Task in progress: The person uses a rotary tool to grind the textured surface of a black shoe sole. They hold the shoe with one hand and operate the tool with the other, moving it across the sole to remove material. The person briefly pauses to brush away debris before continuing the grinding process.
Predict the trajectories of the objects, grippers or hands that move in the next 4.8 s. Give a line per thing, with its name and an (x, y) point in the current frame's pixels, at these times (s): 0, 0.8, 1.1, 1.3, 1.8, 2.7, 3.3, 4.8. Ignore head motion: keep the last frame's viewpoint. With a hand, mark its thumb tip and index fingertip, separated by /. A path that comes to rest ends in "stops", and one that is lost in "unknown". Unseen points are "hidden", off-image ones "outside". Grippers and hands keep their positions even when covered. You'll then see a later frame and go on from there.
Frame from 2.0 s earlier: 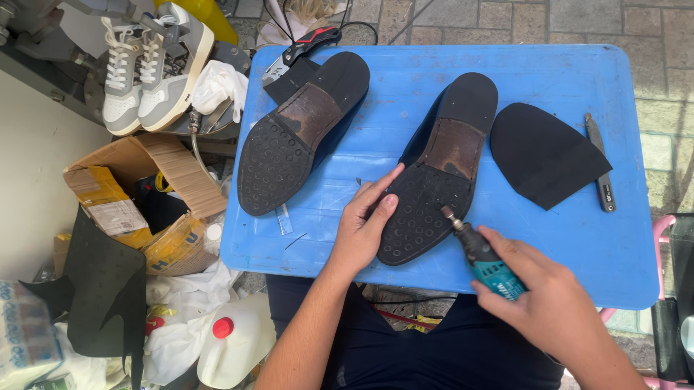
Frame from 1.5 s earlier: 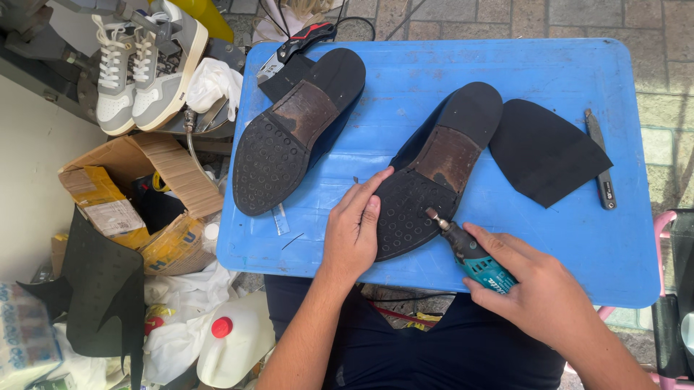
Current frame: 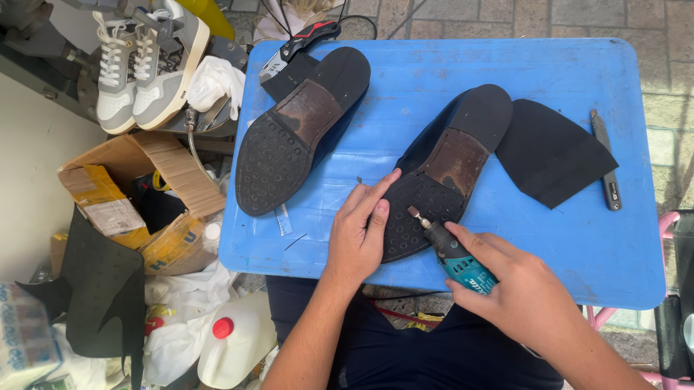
black leather loafer: (445, 171) (446, 171) (444, 171) (442, 169) (439, 169) (434, 178) stops
teal rotary tool: (461, 261) (466, 259) (483, 264) (484, 273) (471, 283) (548, 251) (549, 219) (520, 229)
left hand: (389, 199)/(396, 172) (374, 220)/(393, 174) (390, 196)/(390, 169) (383, 192)/(388, 167) (383, 192)/(388, 168) (375, 194)/(374, 168) (509, 316)/(500, 253) (425, 228)/(373, 173)
right hand: (449, 285)/(450, 220) (453, 283)/(459, 222) (468, 284)/(475, 222) (466, 294)/(470, 232) (459, 303)/(456, 236) (555, 257)/(529, 196) (570, 218)/(559, 173) (516, 222)/(510, 182)

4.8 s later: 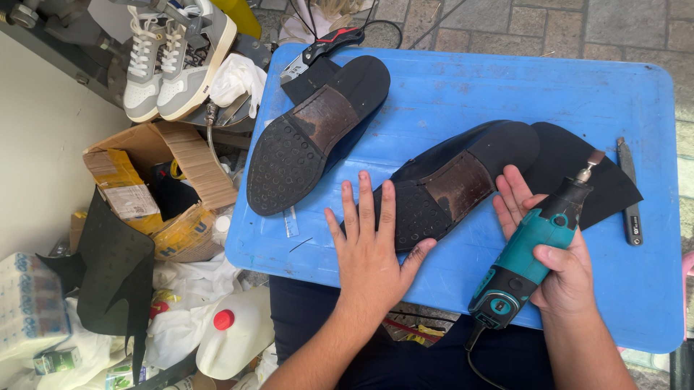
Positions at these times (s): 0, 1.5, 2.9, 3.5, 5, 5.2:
teal rotary tool: (534, 251) (525, 261) (509, 266) (472, 265) (465, 273) (472, 272)
left hand: (434, 240)/(386, 180) (408, 195)/(390, 186) (416, 255)/(374, 178) (424, 259)/(373, 185) (425, 261)/(373, 185) (427, 266)/(375, 185)
right hand: (529, 244)/(527, 202) (514, 258)/(516, 213) (486, 270)/(503, 223) (449, 279)/(461, 224) (445, 291)/(458, 243) (452, 293)/(465, 245)

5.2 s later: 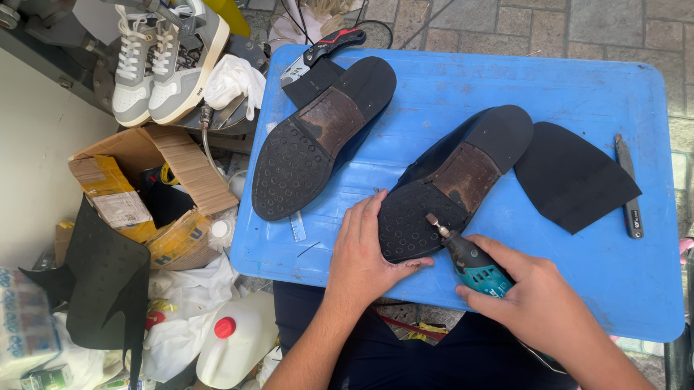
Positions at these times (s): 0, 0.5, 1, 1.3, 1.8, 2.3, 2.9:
black leather loafer: (453, 184) (457, 184) (457, 184) (455, 187) (553, 52) (566, 68) (550, 55)
teal rotary tool: (480, 273) (560, 236) (563, 243) (565, 244) (564, 243) (565, 236) (562, 235)
left hand: (436, 269)/(382, 190) (483, 296)/(462, 244) (479, 263)/(456, 218) (437, 232)/(404, 191) (480, 103)/(523, 37) (495, 83)/(551, 53) (515, 54)/(512, 8)
right hand: (461, 295)/(472, 247) (594, 216)/(567, 191) (602, 222)/(565, 192) (599, 228)/(568, 193) (596, 225)/(569, 192) (591, 222)/(567, 191) (588, 219)/(565, 189)

